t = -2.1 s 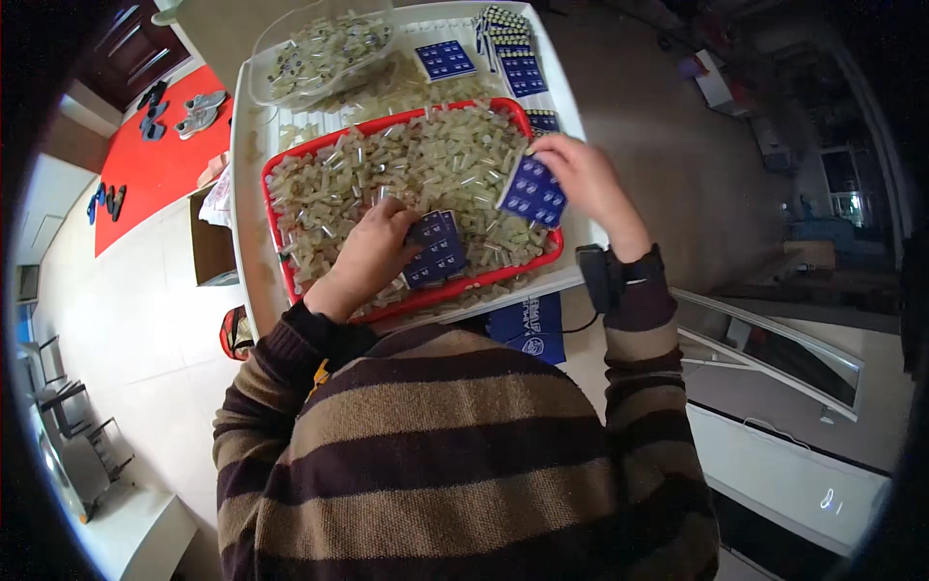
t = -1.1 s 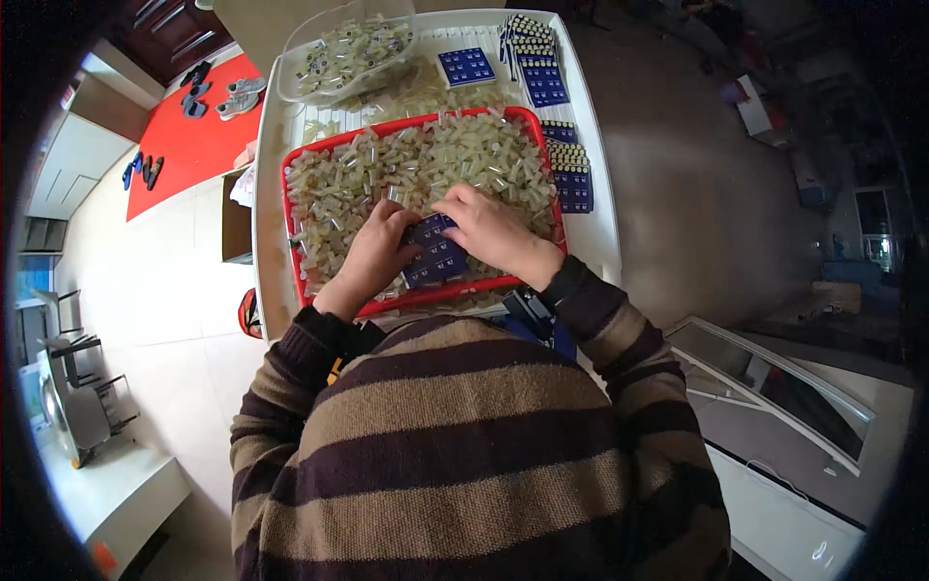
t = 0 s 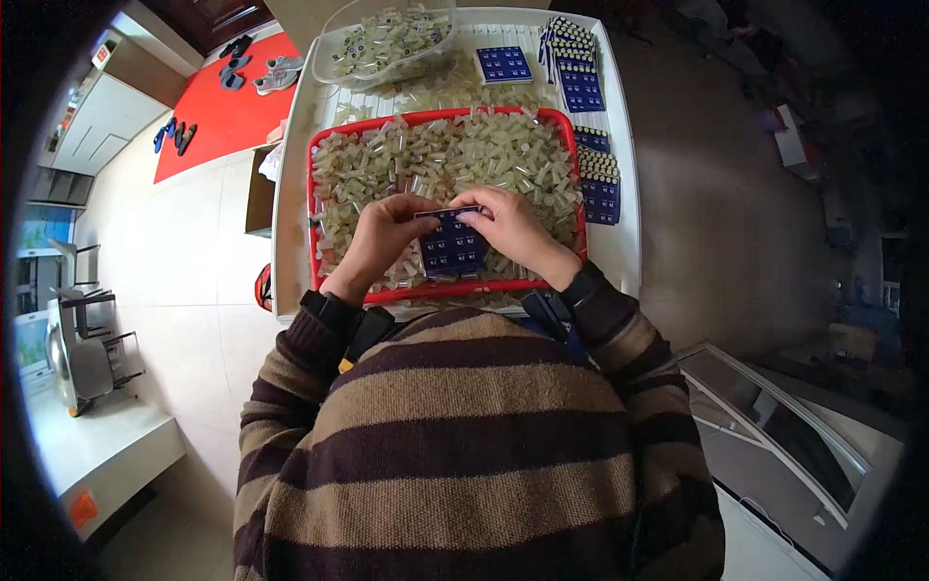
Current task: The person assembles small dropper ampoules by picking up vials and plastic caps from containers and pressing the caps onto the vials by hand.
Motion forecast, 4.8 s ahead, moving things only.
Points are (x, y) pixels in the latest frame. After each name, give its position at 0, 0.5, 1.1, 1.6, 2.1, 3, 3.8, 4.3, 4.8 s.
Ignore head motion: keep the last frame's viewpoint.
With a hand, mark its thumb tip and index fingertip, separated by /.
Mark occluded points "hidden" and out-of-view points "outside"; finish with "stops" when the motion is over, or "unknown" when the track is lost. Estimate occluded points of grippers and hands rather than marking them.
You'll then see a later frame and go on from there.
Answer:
small clear vial: hidden hidden hidden hidden hidden hidden hidden (431, 187) (448, 202)
left hand: (434, 224)/(434, 212) (428, 225)/(429, 222) (419, 211)/(417, 211) (424, 184)/(416, 176) (442, 231)/(447, 228) (439, 226)/(447, 222) (432, 192)/(426, 189) (425, 189)/(428, 189) (433, 193)/(444, 195)
right hand: (463, 218)/(458, 204) (463, 217)/(461, 211) (468, 218)/(472, 214) (471, 222)/(472, 217) (473, 224)/(471, 218) (451, 223)/(451, 221) (458, 226)/(460, 217) (459, 224)/(463, 218) (457, 205)/(450, 203)

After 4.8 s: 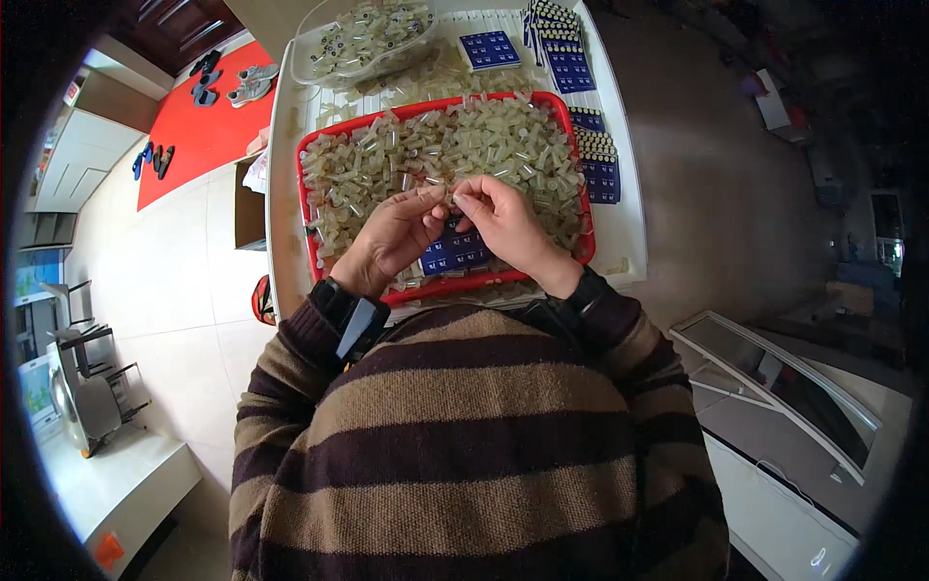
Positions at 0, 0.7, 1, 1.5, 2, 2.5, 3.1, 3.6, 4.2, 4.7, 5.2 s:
small clear vial: (449, 196) (451, 200) (435, 181) hidden hidden hidden hidden hidden hidden hidden hidden
left hand: (432, 188)/(443, 189) (436, 191)/(446, 191) (425, 173)/(433, 175) (407, 114)/(411, 102) (424, 186)/(429, 174) (430, 230)/(432, 223) (432, 221)/(434, 216) (434, 223)/(437, 216) (398, 127)/(391, 120) (419, 188)/(413, 181) (438, 208)/(433, 191)
right hand: (458, 198)/(451, 196) (459, 197)/(452, 196) (464, 198)/(465, 190) (453, 222)/(455, 217) (449, 219)/(451, 211) (454, 215)/(458, 205) (453, 207)/(459, 202) (447, 212)/(448, 204) (450, 220)/(449, 211) (451, 196)/(454, 190) (448, 193)/(444, 192)

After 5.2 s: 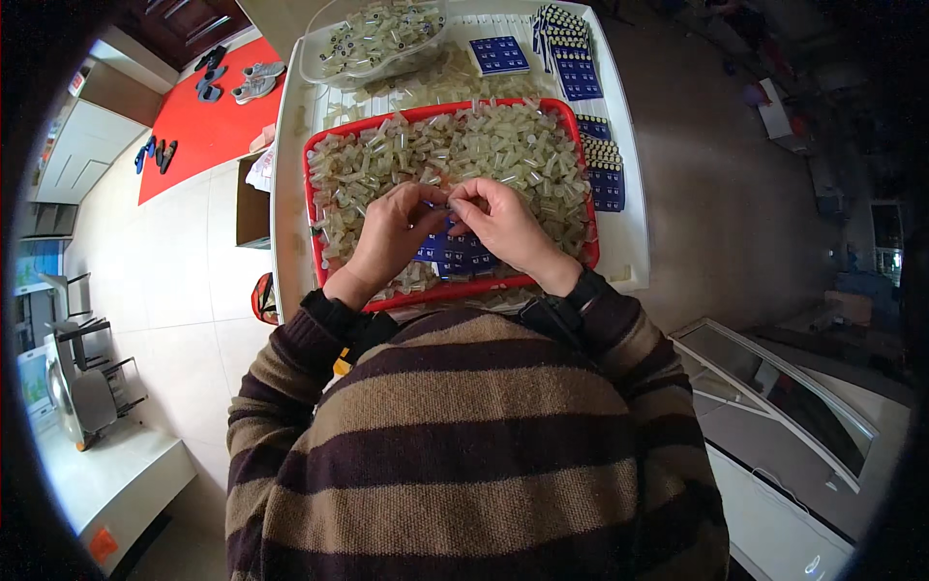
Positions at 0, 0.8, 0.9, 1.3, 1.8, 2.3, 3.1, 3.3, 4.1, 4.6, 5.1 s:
small clear vial: hidden hidden hidden hidden (432, 184) (434, 219) stops
left hand: (440, 216)/(436, 199) (392, 92)/(389, 83) (389, 82)/(386, 74) (414, 180)/(408, 175) (424, 198)/(415, 188) (424, 239)/(422, 232) (425, 238)/(422, 228) (424, 237)/(421, 227) (425, 238)/(420, 224) (424, 226)/(418, 218) (425, 225)/(420, 218)
right hand: (452, 202)/(448, 201) (440, 220)/(438, 207) (441, 222)/(438, 209) (446, 226)/(443, 218) (442, 220)/(440, 214) (453, 222)/(454, 216) (456, 224)/(451, 217) (458, 228)/(451, 220) (458, 230)/(447, 218) (448, 223)/(447, 210) (450, 218)/(450, 208)

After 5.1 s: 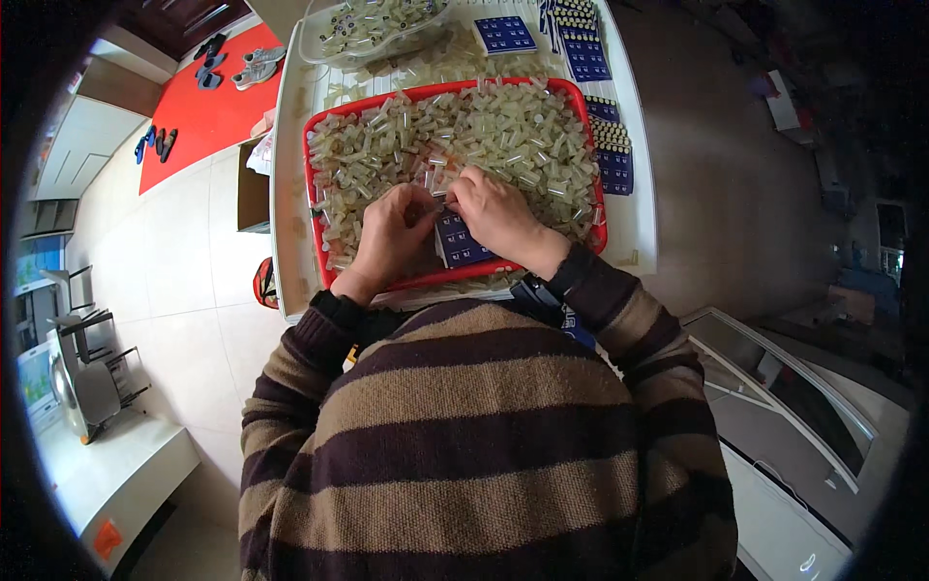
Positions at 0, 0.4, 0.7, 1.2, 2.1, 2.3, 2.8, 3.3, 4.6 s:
small clear vial: (440, 202) (441, 197) (443, 197) (439, 196) (436, 196) (437, 195) (442, 199) (443, 201) (429, 175)
left hand: (432, 211)/(427, 205) (435, 196)/(426, 193) (435, 195)/(426, 193) (432, 192)/(424, 192) (429, 197)/(421, 193) (426, 200)/(418, 194) (433, 207)/(424, 199) (434, 205)/(426, 200) (424, 186)/(423, 174)

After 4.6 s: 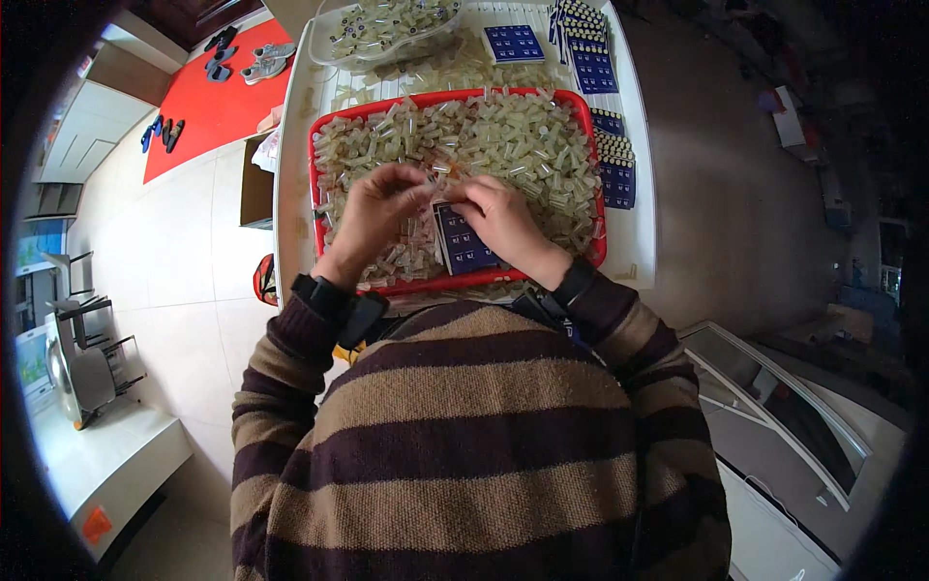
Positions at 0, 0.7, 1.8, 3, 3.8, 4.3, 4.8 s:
blue sticker sheet: (469, 240) (468, 248) (467, 242) (471, 252) (469, 251) (642, 174) (612, 177)
left hand: (429, 193)/(429, 180) (407, 86)/(402, 68) (418, 198)/(426, 201) (431, 207)/(441, 213) (408, 72)/(420, 67) (443, 230)/(441, 212) (443, 230)/(439, 211)
right hand: (456, 205)/(452, 194) (457, 229)/(459, 222) (458, 217)/(458, 210) (449, 216)/(446, 217) (466, 224)/(463, 216) (659, 158)/(656, 150) (538, 169)/(536, 155)

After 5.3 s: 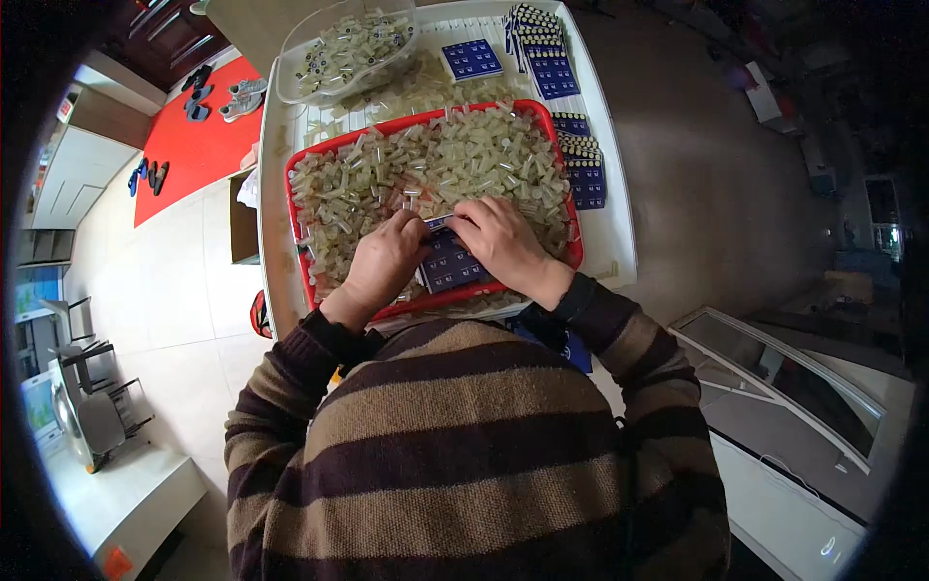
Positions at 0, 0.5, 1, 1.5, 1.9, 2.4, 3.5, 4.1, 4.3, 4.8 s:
blue sticker sheet: (451, 254) (450, 252) (443, 246) (437, 248) (436, 251) (442, 252) (435, 254) (430, 250) (434, 255) (435, 259)
small clear vial: hidden hidden hidden hidden hidden (438, 221) (434, 228) (411, 189) hidden hidden
left hand: (426, 250)/(423, 233) (425, 247)/(423, 227) (414, 231)/(415, 225) (407, 226)/(404, 218) (403, 194)/(401, 184) (432, 238)/(436, 230) unknown
right hand: (464, 236)/(456, 222) (463, 231)/(453, 216) (450, 222)/(446, 214) (449, 219)/(451, 214) (458, 225)/(457, 216) (460, 228)/(456, 218) (441, 229)/(446, 224) (447, 223)/(445, 210) (450, 231)/(447, 219) (448, 233)/(445, 224)

